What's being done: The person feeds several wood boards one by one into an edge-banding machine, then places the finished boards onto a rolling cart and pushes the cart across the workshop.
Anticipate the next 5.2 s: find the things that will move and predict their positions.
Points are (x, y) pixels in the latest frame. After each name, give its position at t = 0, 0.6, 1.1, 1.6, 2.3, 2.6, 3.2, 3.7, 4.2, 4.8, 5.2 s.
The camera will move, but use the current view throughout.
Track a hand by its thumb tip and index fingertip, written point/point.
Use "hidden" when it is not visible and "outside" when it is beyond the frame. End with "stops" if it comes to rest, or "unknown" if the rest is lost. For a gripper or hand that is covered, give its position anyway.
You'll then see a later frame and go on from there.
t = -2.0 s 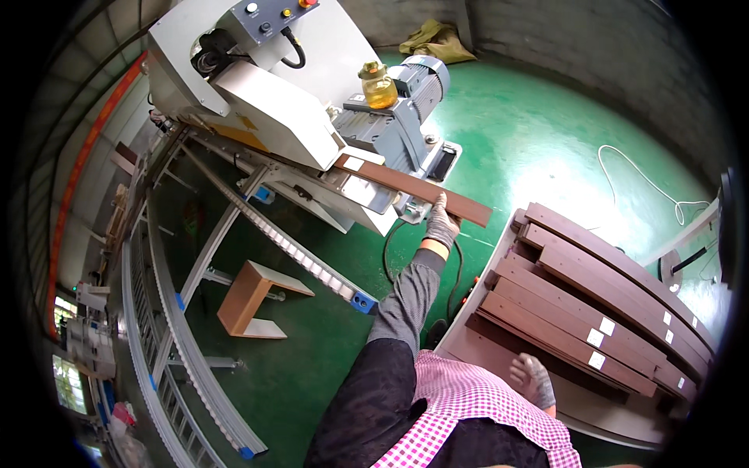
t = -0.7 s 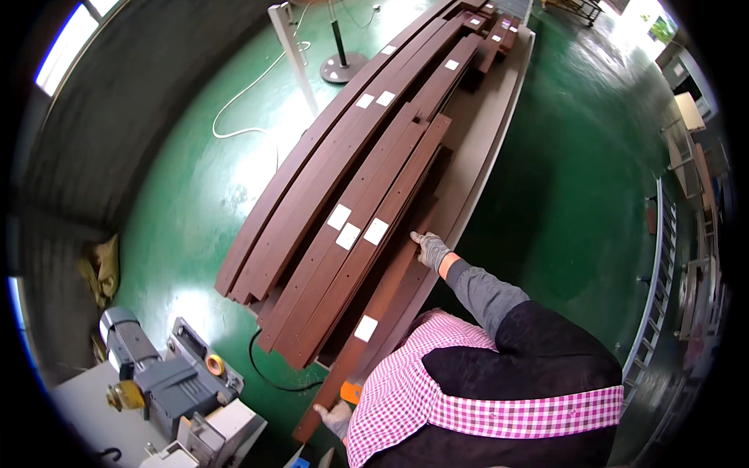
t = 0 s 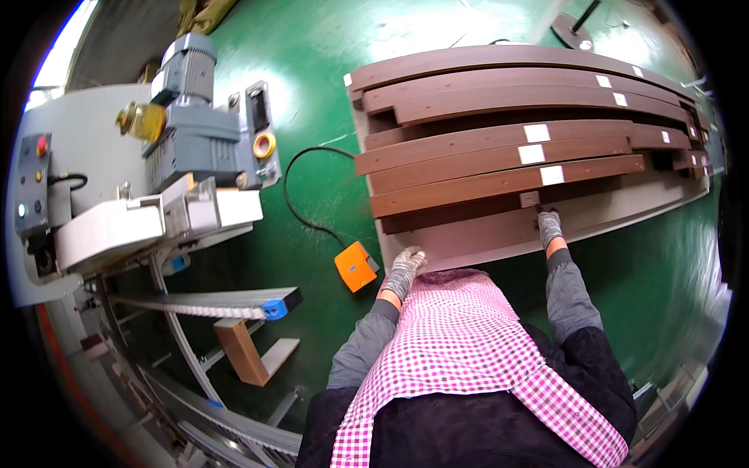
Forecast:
left hand: (421, 253)/(416, 247) (273, 288)/(265, 283) (274, 284)/(269, 282) (277, 282)/(269, 278) (273, 292)/(251, 282) (238, 315)/(221, 308) (199, 337)/(176, 340) (207, 329)/(182, 333) (200, 321)/(178, 323) (426, 294)/(420, 249) (521, 271)/(528, 245)
right hand: (539, 209)/(546, 210) (497, 208)/(503, 211) (498, 216)/(495, 211) (488, 221)/(487, 221) (470, 241)/(475, 235) (473, 244)/(478, 242) (475, 260)/(481, 263) (472, 276)/(477, 279) (508, 287)/(513, 289) (498, 281)/(504, 278) (576, 238)/(589, 236)

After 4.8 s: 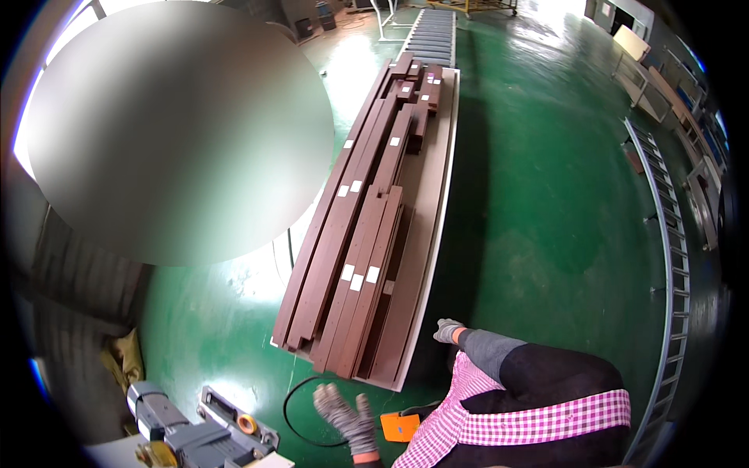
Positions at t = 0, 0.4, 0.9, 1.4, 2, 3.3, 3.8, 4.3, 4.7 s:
brown wood board with white label: (385, 300) (385, 300) (396, 282) (395, 285) (397, 299) (408, 310) (409, 281) (417, 278) (420, 269)
stack of brown boards on a beige panel: (374, 205) (374, 205) (379, 195) (382, 184) (380, 190) (382, 199) (384, 190) stops
left hand: (366, 393)/(336, 384) (432, 319)/(417, 306) (432, 285)/(418, 292) (428, 285)/(411, 289) (430, 284)/(412, 282) (412, 280)/(421, 275) (418, 266)/(429, 270) (416, 263)/(424, 263) (417, 260)/(425, 260)
right hand: (442, 335)/(446, 328) (439, 258)/(444, 244) (429, 208)/(435, 193) (427, 209)/(433, 194) unknown

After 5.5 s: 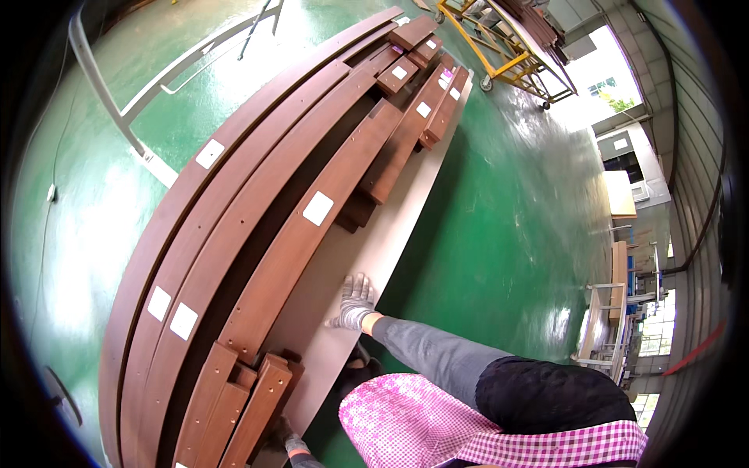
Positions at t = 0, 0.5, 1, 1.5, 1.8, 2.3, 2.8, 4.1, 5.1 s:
stack of brown boards on a beige panel: (269, 246) (279, 236) (286, 242) (285, 263) (374, 110) stops
lever with red ball knob: (255, 26) (255, 26) (255, 26) (255, 26) (188, 29) (149, 70) (114, 122) stops
left hand: (269, 412)/(276, 408) (294, 398)/(298, 397) (310, 348)/(315, 352) (315, 371)/(313, 358) (312, 365)/(312, 352) (322, 340)/(313, 341) (310, 327)/(315, 342) (494, 304)/(488, 306) (498, 60)/(487, 59)

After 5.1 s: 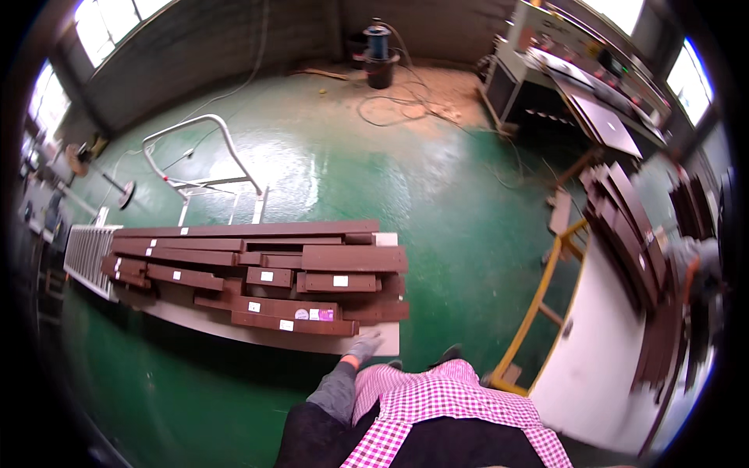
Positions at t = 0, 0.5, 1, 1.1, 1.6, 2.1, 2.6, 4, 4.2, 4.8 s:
stack of brown boards on a beige panel: (252, 275) (252, 275) (252, 275) (252, 275) (252, 275) (252, 275) (195, 291) (175, 301) (167, 313) (164, 346)
rolling cart with white tube handle: (217, 199) (217, 199) (217, 199) (217, 199) (217, 199) (217, 199) (213, 217) (202, 228) (195, 241) (202, 288)
left hand: (380, 341)/(378, 330) (396, 356)/(393, 358) (392, 203)/(388, 204) (373, 168)/(366, 173) (286, 131)/(294, 137) (227, 138)/(232, 126) (252, 185)/(253, 188) (216, 196)/(217, 198) (196, 216)/(198, 218) (180, 290)/(183, 292)
right hand: (484, 382)/(483, 383) (505, 186)/(501, 187) (467, 154)/(470, 156) (452, 141)/(454, 143) (286, 95)/(287, 97) (202, 118)/(191, 121) (171, 146)/(169, 149) (161, 160)/(159, 165) (155, 172)/(154, 175) (154, 218)/(154, 224)

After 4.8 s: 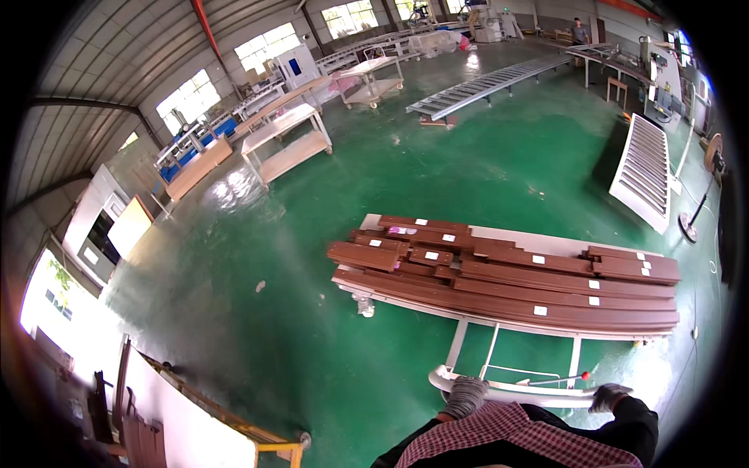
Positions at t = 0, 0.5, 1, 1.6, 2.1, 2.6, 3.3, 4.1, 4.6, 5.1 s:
stack of brown boards on a beige panel: (515, 275) (520, 245) (521, 228) (538, 203) (521, 186) (497, 178) (463, 170) (422, 162) (401, 162) (379, 158)
rolling cart with white tube handle: (518, 366) (515, 322) (499, 291) (507, 252) (491, 220) (463, 202) (425, 192) (388, 181) (368, 181) (352, 176)
left hand: (484, 388)/(483, 385) (472, 316)/(472, 315) (461, 267)/(463, 266) (468, 212)/(471, 212) (465, 181)/(468, 183) (444, 170)/(446, 171) (415, 160)/(417, 162) (382, 151)/(384, 152) (364, 153)/(365, 155) (354, 146)/(356, 147)
right hand: (593, 407)/(595, 397) (573, 382)/(580, 375) (541, 347)/(551, 341) (531, 288)/(537, 291) (503, 248)/(510, 253) (453, 227)/(460, 230) (402, 203)/(407, 206) (356, 191)/(358, 192) (329, 195)/(335, 197) (308, 187)/(309, 188)

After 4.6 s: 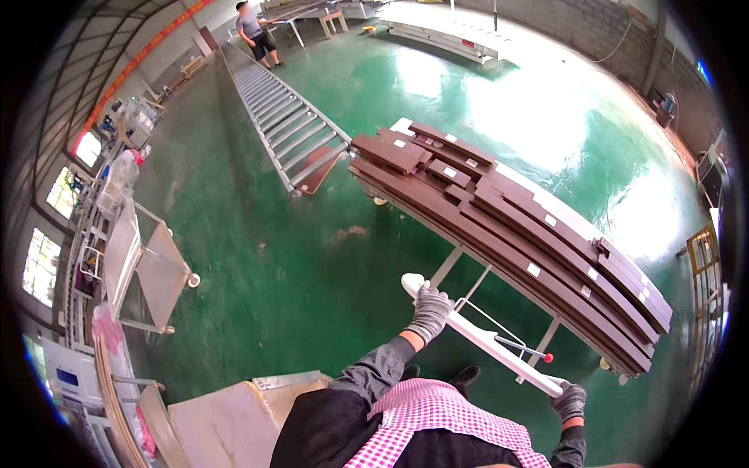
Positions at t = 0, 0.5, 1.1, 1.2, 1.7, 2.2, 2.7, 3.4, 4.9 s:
stack of brown boards on a beige panel: (521, 228) (504, 267) (512, 265) (518, 268) (529, 268) (535, 274) (520, 262) (518, 276) (515, 260)
rolling cart with white tube handle: (494, 318) (459, 355) (451, 364) (456, 364) (449, 362) (454, 362) (446, 358) (437, 356) (441, 354)
lever with red ball knob: (522, 347) (522, 347) (522, 347) (522, 347) (522, 347) (522, 347) (522, 347) (462, 363) (410, 300)
left hand: (446, 304)/(445, 304) (379, 326)/(379, 321) (344, 335)/(346, 334) (348, 327)/(348, 325) (404, 385)/(364, 369) (400, 395)/(365, 367) (482, 391)/(449, 383) (497, 392)/(491, 395) (388, 427)/(350, 410)
right hand: (550, 394)/(551, 382) (511, 448)/(518, 445) (492, 456)/(502, 434) (488, 454)/(496, 437) (497, 452)/(488, 446) (531, 393)/(531, 374) (527, 350)/(519, 323) (530, 342)/(519, 331) (527, 342)/(517, 330)

